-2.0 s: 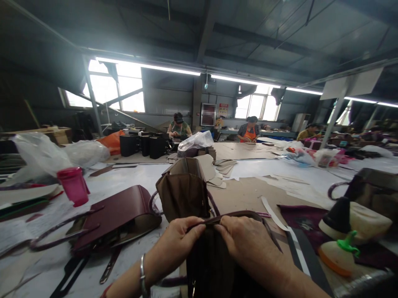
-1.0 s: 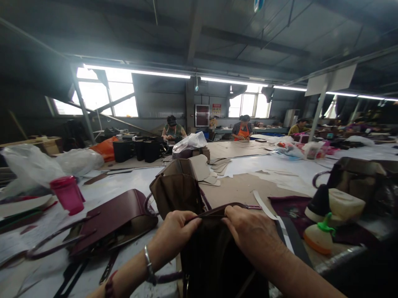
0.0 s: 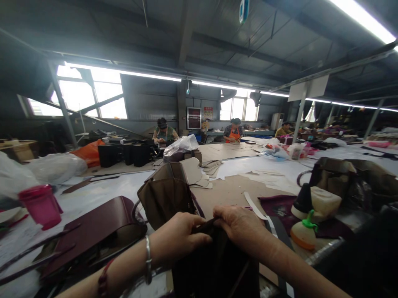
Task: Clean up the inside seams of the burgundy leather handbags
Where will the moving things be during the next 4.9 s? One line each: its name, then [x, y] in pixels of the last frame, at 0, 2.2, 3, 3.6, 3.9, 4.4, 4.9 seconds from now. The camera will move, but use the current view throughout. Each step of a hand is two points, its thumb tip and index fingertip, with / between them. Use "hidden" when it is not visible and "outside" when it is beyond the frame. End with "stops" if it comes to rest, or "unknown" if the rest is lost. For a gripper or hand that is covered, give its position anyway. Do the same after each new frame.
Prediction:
burgundy leather handbag with brown lining: [215, 263] [218, 276] [212, 274] [218, 265] [220, 266] [217, 266] [231, 272]
left hand: [209, 237]/[210, 240] [214, 243]/[216, 247] [216, 241]/[223, 241] [225, 227]/[230, 229] [228, 229]/[228, 237] [223, 226]/[227, 231] [229, 232]/[237, 237]
right hand: [219, 222]/[214, 224] [231, 233]/[235, 232] [227, 220]/[228, 221] [229, 218]/[229, 219] [231, 219]/[230, 220] [244, 245]/[245, 222] [263, 239]/[262, 247]

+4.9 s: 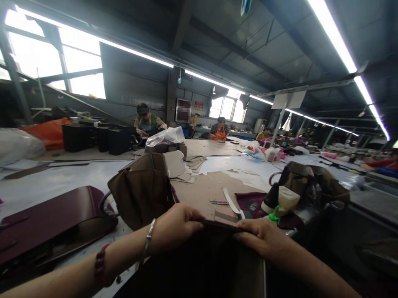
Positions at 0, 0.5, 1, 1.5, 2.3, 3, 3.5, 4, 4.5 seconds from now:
burgundy leather handbag with brown lining: [202, 265] [193, 245] [185, 249] [176, 255] [190, 243] [190, 242] [188, 240] [190, 239] [191, 241]
left hand: [204, 226]/[211, 231] [194, 208]/[197, 213] [187, 207]/[190, 214] [178, 207]/[183, 214] [185, 211]/[191, 216] [187, 211]/[193, 216] [184, 209]/[191, 213] [191, 205]/[193, 208] [188, 203]/[193, 205]
right hand: [235, 233]/[233, 240] [218, 199]/[213, 191] [210, 202]/[209, 204] [201, 211]/[199, 215] [209, 200]/[205, 199] [210, 198]/[203, 192] [205, 198]/[200, 200] [205, 199]/[202, 202] [210, 204]/[206, 194]

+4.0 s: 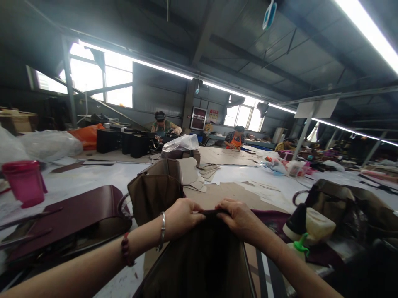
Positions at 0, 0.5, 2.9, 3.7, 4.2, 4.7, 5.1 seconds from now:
burgundy leather handbag with brown lining: [202, 258] [203, 261] hidden outside outside outside outside
left hand: [205, 219]/[207, 222] [202, 216]/[207, 219] [211, 207]/[212, 197] [184, 295]/outside [173, 270]/[171, 290] outside [175, 279]/[199, 250]
right hand: [221, 214]/[217, 217] [225, 220]/[221, 209] unknown

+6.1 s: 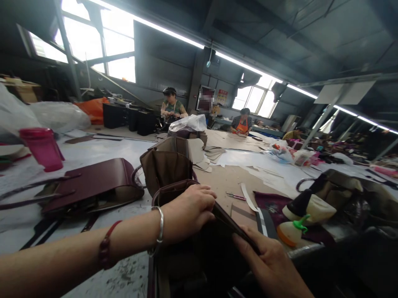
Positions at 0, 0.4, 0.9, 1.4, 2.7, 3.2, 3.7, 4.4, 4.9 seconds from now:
burgundy leather handbag with brown lining: [202, 252] [201, 252] [198, 250] [201, 252] [198, 235] [207, 230] [205, 229] [195, 228] [198, 224]
left hand: [214, 217]/[208, 219] [214, 212]/[208, 216] [214, 209]/[210, 214] [216, 207]/[212, 211] [198, 189]/[198, 194] [204, 187]/[200, 193] [204, 186]/[200, 192] [191, 187]/[191, 190] [190, 180]/[188, 187]
right hand: [235, 236]/[225, 229] [234, 235]/[226, 236] [230, 233]/[227, 240] [229, 221]/[230, 232] [231, 218]/[232, 233] [236, 210]/[228, 211] [218, 198]/[220, 199] [212, 189]/[212, 195] [209, 188]/[206, 191]

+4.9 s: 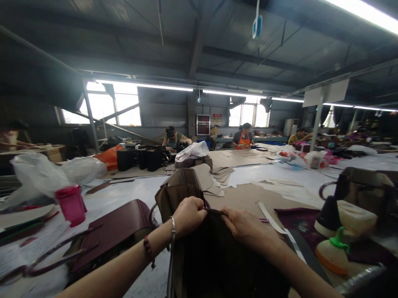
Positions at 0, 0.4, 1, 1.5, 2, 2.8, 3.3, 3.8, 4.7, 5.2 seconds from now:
burgundy leather handbag with brown lining: [221, 258] [219, 255] [233, 286] [226, 285] [229, 277] [228, 281] [222, 284] [194, 290] [198, 269] [208, 267]
left hand: [204, 211]/[203, 219] [203, 211]/[203, 218] [205, 224]/[210, 205] [202, 220]/[206, 207] [207, 221]/[210, 205] [209, 214]/[204, 197] outside/[150, 262] [160, 270]/[171, 244] [173, 232]/[180, 224] [190, 227]/[193, 221]
right hand: [223, 216]/[221, 219] [213, 213]/[214, 215] [227, 206]/[229, 220] [235, 201]/[233, 214] [268, 244]/[272, 256] [272, 245]/[272, 251] [265, 259]/[272, 276] [232, 292]/[238, 286] [202, 230]/[199, 232] [205, 233]/[209, 238]

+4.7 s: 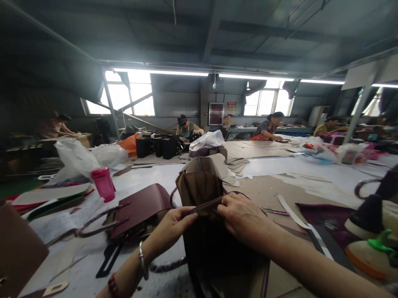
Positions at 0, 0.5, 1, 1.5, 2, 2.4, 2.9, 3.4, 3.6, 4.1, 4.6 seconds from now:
burgundy leather handbag with brown lining: [224, 252] [234, 252] [233, 251] [235, 249] [239, 249] [241, 248] [245, 249] [245, 253] [245, 251] [246, 244] [243, 233]
left hand: [199, 216]/[203, 209] [214, 213]/[216, 207] [214, 210]/[216, 207] [216, 209]/[219, 204] [220, 212]/[219, 211] [222, 211]/[222, 210] [228, 212]/[228, 222] [227, 210]/[227, 219] [228, 211]/[227, 220] [227, 212]/[227, 221] [239, 212]/[239, 218]
right hand: [226, 217]/[222, 218] [230, 220]/[234, 226] [226, 219]/[230, 222] [227, 203]/[230, 210] [228, 204]/[231, 212] [229, 206]/[232, 211] [233, 208]/[237, 214] [251, 205]/[250, 204] [250, 203]/[247, 194] [248, 202]/[244, 203] [250, 204]/[245, 205]

